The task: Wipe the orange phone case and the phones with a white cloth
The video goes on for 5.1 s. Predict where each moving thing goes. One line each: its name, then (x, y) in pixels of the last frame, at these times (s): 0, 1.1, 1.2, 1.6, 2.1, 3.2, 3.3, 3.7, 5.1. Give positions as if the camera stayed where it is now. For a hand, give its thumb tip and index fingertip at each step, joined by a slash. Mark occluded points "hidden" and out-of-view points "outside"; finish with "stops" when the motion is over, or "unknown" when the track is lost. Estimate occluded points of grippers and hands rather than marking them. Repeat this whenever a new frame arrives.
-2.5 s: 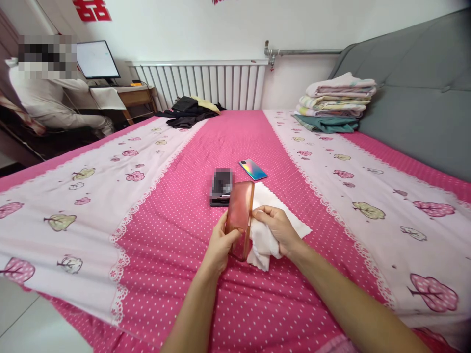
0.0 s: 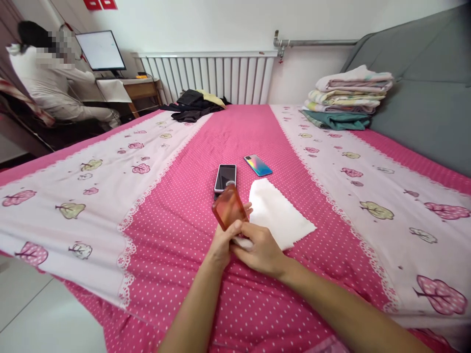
translucent orange phone case: (230, 210) (229, 213) (229, 213) (227, 212) (220, 215) (220, 214) (221, 215) (222, 217) (211, 219)
left hand: (238, 219)/(242, 201) (220, 215)/(239, 197) (218, 214)/(239, 196) (212, 213)/(236, 194) (195, 214)/(229, 190) (195, 212)/(226, 190) (196, 212)/(226, 191) (196, 210)/(225, 191) (191, 207)/(206, 199)
right hand: (233, 243)/(230, 240) (234, 240)/(225, 241) (234, 241)/(226, 241) (235, 243)/(227, 247) (237, 251)/(228, 251) (236, 246)/(225, 245) (237, 244)/(227, 242) (246, 230)/(240, 228) (247, 225)/(242, 224)

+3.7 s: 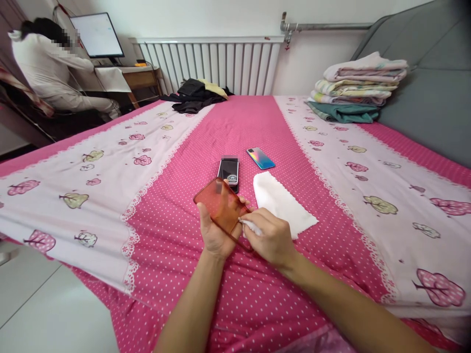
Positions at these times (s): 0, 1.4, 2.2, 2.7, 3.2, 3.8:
translucent orange phone case: (224, 209) (214, 209) (220, 212) (221, 212) (228, 210) (231, 214)
white cleaning cloth: (280, 207) (281, 205) (346, 211) (387, 214) stops
left hand: (197, 201)/(227, 182) (193, 198)/(208, 191) (208, 200)/(216, 199) (210, 197)/(213, 193) (214, 197)/(218, 193) (219, 199)/(223, 196)

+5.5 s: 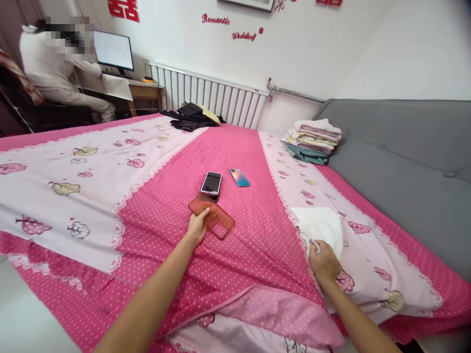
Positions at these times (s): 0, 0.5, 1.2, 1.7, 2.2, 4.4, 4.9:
translucent orange phone case: (212, 216) (234, 198) (232, 189) (233, 186) (229, 172) stops
white cleaning cloth: (319, 228) (322, 208) (280, 195) (280, 194) (269, 180) (262, 181) (263, 180)
iridescent blue phone: (239, 177) (239, 177) (239, 177) (240, 175) (230, 168) hidden (231, 177)
left hand: (211, 210)/(211, 206) (236, 188)/(233, 189) (227, 188)/(225, 181) (229, 184)/(226, 179) (227, 167)/(230, 169) unknown
right hand: (315, 245)/(315, 242) (290, 194)/(291, 193) (237, 182)/(246, 181) (240, 180)/(245, 184) (237, 173)/(234, 177) (235, 181)/(240, 181) (236, 187)/(240, 186)

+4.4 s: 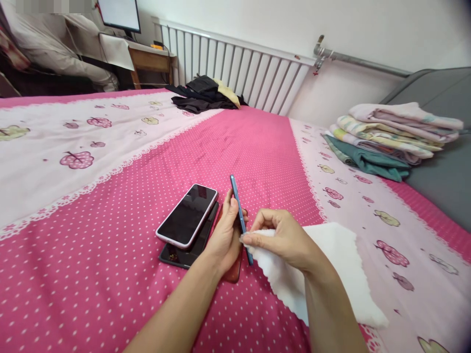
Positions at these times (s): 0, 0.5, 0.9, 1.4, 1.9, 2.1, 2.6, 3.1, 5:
white cleaning cloth: (324, 267) (330, 267) (327, 267) (316, 266) (298, 270) (304, 270) (309, 274) (296, 260) (293, 264)
iridescent blue phone: hidden (235, 214) (245, 223) (260, 235) (267, 224) (278, 234) (285, 243) (246, 237) (237, 262)
right hand: (243, 238)/(254, 237) (242, 259)/(255, 255) (248, 224)/(256, 224) (270, 204)/(277, 205) (285, 217)/(297, 224) (294, 213)/(309, 219) (301, 196)/(314, 208) (293, 194)/(301, 200) (276, 205)/(283, 203)

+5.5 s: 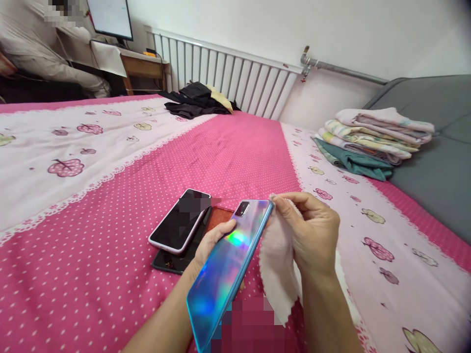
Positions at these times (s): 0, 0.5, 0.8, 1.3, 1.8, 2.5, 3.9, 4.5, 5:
white cleaning cloth: (280, 263) (278, 262) (280, 270) (286, 285) (284, 281) (283, 270) (284, 270) (278, 276) (280, 270)
iridescent blue phone: (230, 267) (229, 255) (227, 248) (227, 240) (229, 235) (241, 243) (245, 251) (243, 251) (241, 241)
left hand: (235, 225)/(253, 233) (236, 217)/(255, 222) (234, 214)/(241, 228) (231, 210)/(238, 221) (225, 206)/(245, 221) (228, 205)/(260, 211) (237, 210)/(268, 217) (236, 210)/(263, 217) (224, 205)/(258, 206)
right hand: (273, 199)/(276, 198) (268, 205)/(269, 202) (247, 222)/(246, 220) (234, 268)/(232, 263) (238, 279)/(236, 278) (252, 214)/(269, 217) (249, 220)/(268, 226) (233, 230)/(257, 237) (247, 218)/(270, 231)

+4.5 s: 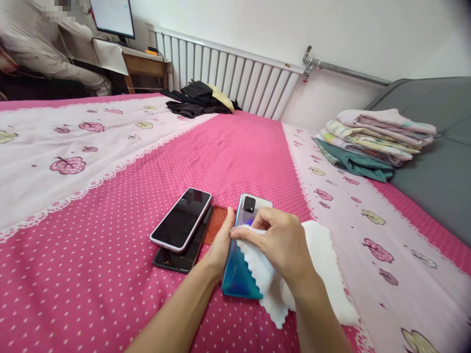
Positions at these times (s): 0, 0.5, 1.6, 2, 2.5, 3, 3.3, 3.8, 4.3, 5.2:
white cleaning cloth: (278, 275) (280, 269) (283, 274) (278, 274) (282, 274) (289, 267) (288, 269) (286, 271) (287, 282) (290, 270)
iridescent blue phone: (243, 250) (241, 240) (236, 235) (237, 238) (239, 238) (244, 257) (243, 256) (241, 249) (237, 242) (242, 258)
left hand: (237, 209)/(263, 217) (225, 204)/(259, 206) (220, 205)/(245, 214) (223, 206)/(250, 211) (225, 204)/(257, 207) (241, 213)/(281, 248) (240, 213)/(268, 232) (236, 208)/(264, 237) (228, 204)/(250, 213) (243, 214)/(276, 247)
right hand: (234, 229)/(257, 236) (248, 217)/(271, 230) (228, 234)/(251, 243) (242, 213)/(262, 228) (237, 225)/(260, 232) (269, 201)/(287, 217) (269, 199)/(286, 216) (255, 214)/(280, 227) (249, 245)/(273, 248) (272, 201)/(295, 222)

